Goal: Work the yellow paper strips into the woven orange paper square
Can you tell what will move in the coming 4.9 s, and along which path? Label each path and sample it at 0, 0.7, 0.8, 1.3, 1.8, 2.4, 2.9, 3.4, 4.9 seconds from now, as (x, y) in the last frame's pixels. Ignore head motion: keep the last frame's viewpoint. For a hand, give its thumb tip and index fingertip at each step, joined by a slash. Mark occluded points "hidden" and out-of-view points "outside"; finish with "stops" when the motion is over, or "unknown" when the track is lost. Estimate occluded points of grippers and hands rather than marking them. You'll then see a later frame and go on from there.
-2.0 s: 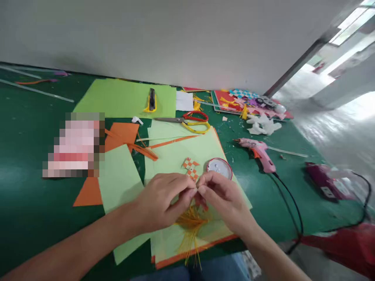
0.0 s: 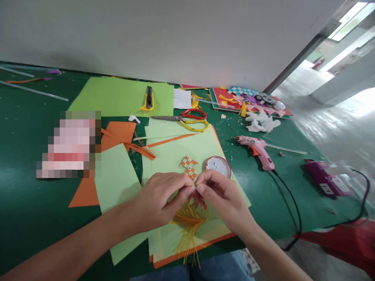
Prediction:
left hand: (190, 189)/(191, 197) (190, 189)/(191, 197) (190, 189)/(191, 197) (190, 189)/(191, 197) (190, 187)/(190, 196) (189, 188)/(188, 193) (191, 196)/(199, 191) stops
right hand: (197, 185)/(198, 191) (198, 185)/(199, 191) (198, 185)/(198, 189) (197, 185)/(198, 190) (199, 186)/(198, 190) (197, 188)/(197, 192) (200, 191)/(204, 196) stops

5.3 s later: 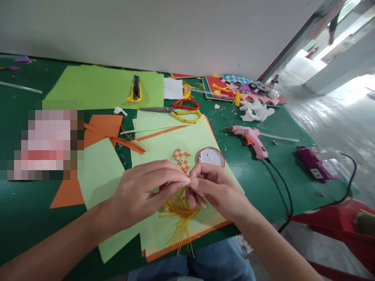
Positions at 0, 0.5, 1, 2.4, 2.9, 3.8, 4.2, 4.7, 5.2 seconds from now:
left hand: (182, 179)/(188, 183) (182, 180)/(188, 183) (182, 181)/(188, 184) (180, 182)/(186, 182) (179, 183)/(185, 183) (181, 181)/(185, 182) (181, 182)/(185, 181) (180, 183)/(184, 182) (178, 179)/(179, 184)

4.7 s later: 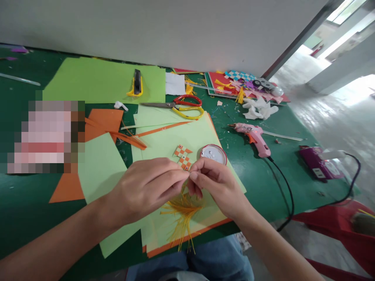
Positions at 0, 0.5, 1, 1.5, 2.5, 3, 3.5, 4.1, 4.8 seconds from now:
left hand: (182, 179)/(185, 178) (180, 175)/(181, 180) (181, 178)/(185, 177) (181, 176)/(182, 180) (184, 178)/(191, 180) (185, 175)/(190, 181) (186, 179)/(192, 182) (184, 176)/(191, 178) (185, 177)/(192, 182)

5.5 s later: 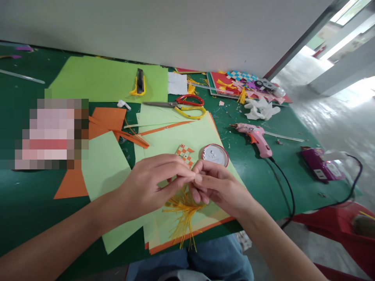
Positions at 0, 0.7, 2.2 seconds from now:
left hand: (189, 176)/(195, 179) (187, 173)/(190, 177) (182, 175)/(186, 175)

